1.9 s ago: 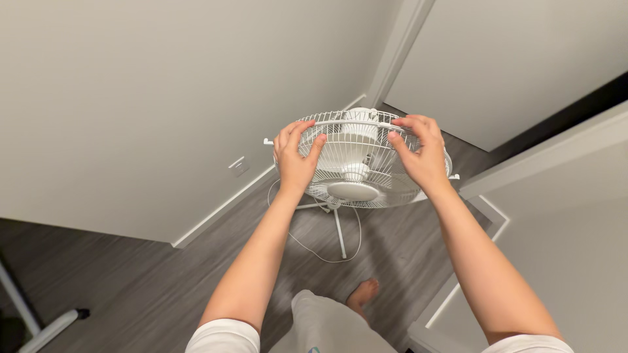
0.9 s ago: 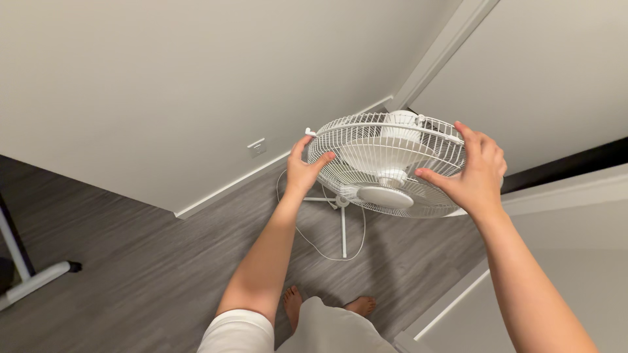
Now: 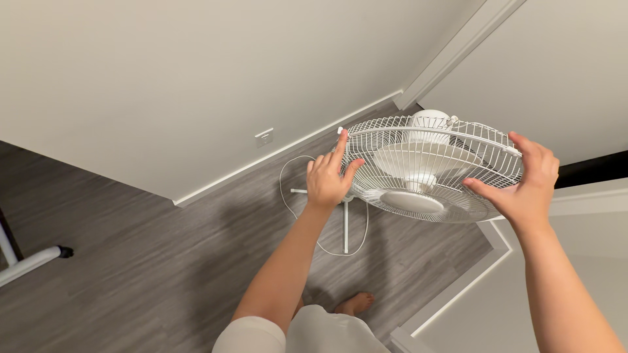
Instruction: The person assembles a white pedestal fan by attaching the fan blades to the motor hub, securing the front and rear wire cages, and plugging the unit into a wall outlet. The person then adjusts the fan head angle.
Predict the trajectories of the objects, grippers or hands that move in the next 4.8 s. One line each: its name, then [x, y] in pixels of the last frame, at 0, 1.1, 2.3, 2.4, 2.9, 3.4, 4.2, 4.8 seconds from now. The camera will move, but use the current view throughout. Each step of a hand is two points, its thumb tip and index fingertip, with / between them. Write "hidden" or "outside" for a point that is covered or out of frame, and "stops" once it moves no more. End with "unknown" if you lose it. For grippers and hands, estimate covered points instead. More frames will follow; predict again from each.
white pedestal fan with wire cage: [426, 168] [427, 170] [435, 166] [436, 165] [439, 167] [439, 169] [432, 177] [432, 182]
left hand: [364, 163]/[344, 132] [358, 162]/[346, 136] [369, 161]/[356, 122] [370, 160]/[356, 123] [366, 159]/[355, 131] [362, 161]/[352, 133] [354, 167]/[340, 144] [365, 166]/[369, 122]
right hand: [465, 182]/[511, 145] [471, 186]/[519, 146] [385, 175]/[396, 118] [385, 175]/[394, 117] [385, 176]/[395, 118] [384, 177]/[394, 124] [438, 196]/[488, 121] [483, 224]/[501, 186]

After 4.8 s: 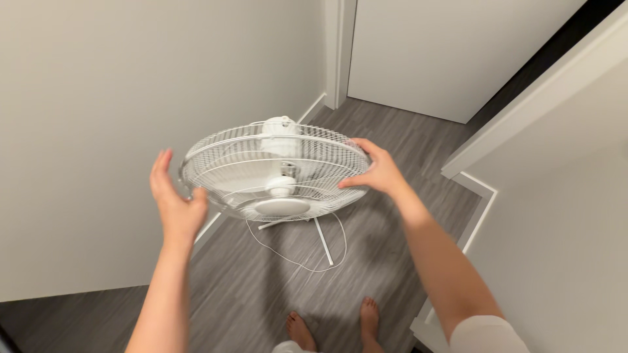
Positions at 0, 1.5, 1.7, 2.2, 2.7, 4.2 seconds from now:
left hand: [197, 188]/[167, 152] [325, 190]/[331, 132] [318, 191]/[323, 132] [315, 195]/[319, 137] [315, 197]/[321, 137] [316, 201]/[325, 142]
right hand: [342, 185]/[345, 144] [358, 185]/[378, 162] [355, 185]/[375, 161] [354, 187]/[375, 159] [355, 185]/[365, 160] [358, 164]/[343, 156]

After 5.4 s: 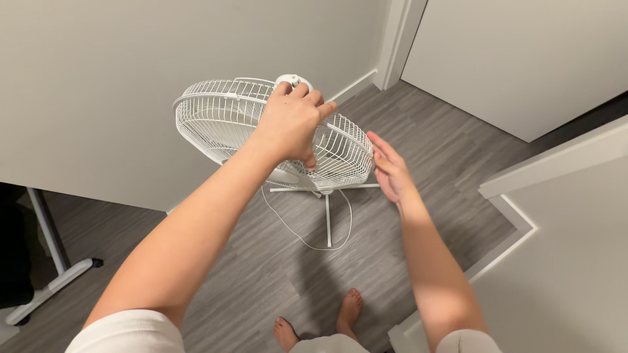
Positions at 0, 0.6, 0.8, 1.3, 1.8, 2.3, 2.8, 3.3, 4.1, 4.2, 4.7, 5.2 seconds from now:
white pedestal fan with wire cage: [275, 132] [284, 127] [295, 126] [307, 131] [308, 132] [304, 128] [300, 129] [299, 120] [301, 127] [301, 126] [300, 134] [298, 135]
left hand: [307, 170]/[333, 107] [318, 162]/[347, 107] [318, 187]/[320, 167] [292, 179]/[283, 164] [300, 170]/[297, 162] [303, 176]/[298, 163] [300, 180]/[314, 162] [305, 184]/[314, 161] stops
right hand: [374, 152]/[367, 135] [390, 161]/[377, 150] [397, 166]/[384, 149] [368, 174]/[369, 159] [353, 177]/[362, 165] [351, 178]/[362, 172] [351, 176]/[361, 170] [364, 168]/[366, 163] [361, 171]/[366, 159] [362, 171]/[366, 161] [357, 188]/[356, 155] [355, 186]/[354, 162]

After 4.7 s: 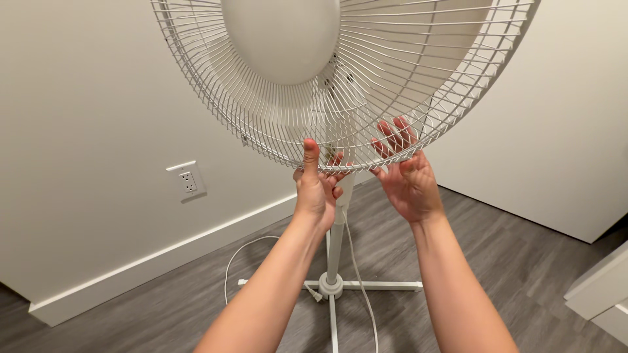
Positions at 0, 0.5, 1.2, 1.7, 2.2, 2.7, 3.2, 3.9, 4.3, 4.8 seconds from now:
white pedestal fan with wire cage: [311, 44] [307, 43] [310, 48] [310, 52] [322, 49] [349, 55] [356, 59] [352, 53] stops
left hand: [305, 147]/[331, 148] [304, 147]/[328, 150] [307, 146]/[326, 154] [305, 146]/[324, 157] [326, 147]/[319, 156] [291, 172]/[273, 179] [277, 158]/[264, 149] [274, 149]/[269, 147] [277, 151]/[274, 147] [296, 135]/[265, 141]
right hand: [411, 161]/[399, 120] [405, 161]/[398, 125] [407, 158]/[400, 127] [404, 159]/[397, 127] [398, 170]/[406, 122] [386, 146]/[414, 126] [399, 144]/[414, 124] [401, 131]/[405, 121] [399, 130]/[398, 123] [399, 130]/[396, 126]

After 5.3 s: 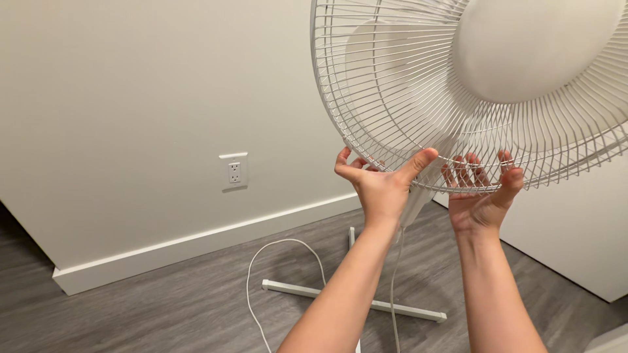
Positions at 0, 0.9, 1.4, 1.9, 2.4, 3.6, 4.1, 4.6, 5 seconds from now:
white pedestal fan with wire cage: [505, 54] [507, 42] [506, 43] [504, 45] [502, 39] [495, 51] [494, 55] [489, 79] [470, 90]
left hand: [428, 152]/[349, 149] [433, 133]/[349, 143] [432, 131]/[346, 145] [433, 148]/[348, 145] [443, 136]/[344, 143] [441, 141]/[345, 149] [442, 142]/[346, 146] [438, 150]/[350, 143] [387, 113]/[329, 108]
right hand: [522, 171]/[502, 157] [504, 177]/[499, 158] [498, 175]/[498, 164] [497, 177]/[499, 164] [494, 173]/[500, 162] outside unknown

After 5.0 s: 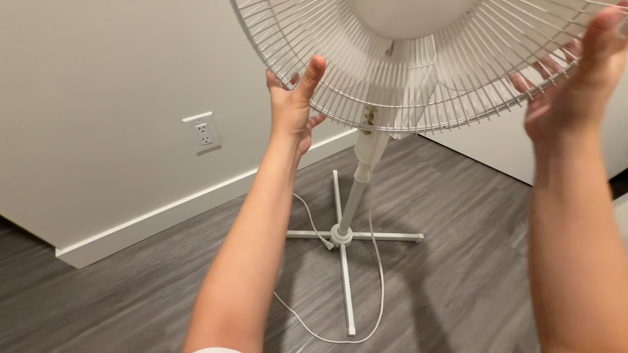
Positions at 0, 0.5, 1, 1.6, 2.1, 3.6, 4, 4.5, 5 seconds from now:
white pedestal fan with wire cage: [417, 24] outside outside outside [424, 18] [351, 165] stops
white power plug with cord: [329, 245] [329, 245] [329, 245] [329, 245] [329, 245] [329, 245] [295, 228] [283, 249] [263, 253]
left hand: [319, 65]/[275, 62] [325, 77]/[279, 74] [329, 89]/[281, 85] [372, 85]/[297, 84] [329, 69]/[283, 67] [285, 287]/[259, 261] [286, 292]/[258, 263] [285, 294]/[257, 264] [270, 266]/[235, 239]
right hand: [610, 30]/[602, 2] [580, 49]/[602, 16] [563, 56]/[583, 21] [592, 51]/[573, 30] [574, 54]/[605, 24] [319, 234]/[322, 227] [309, 227]/[312, 219] [303, 231]/[303, 225] [302, 211]/[301, 214]

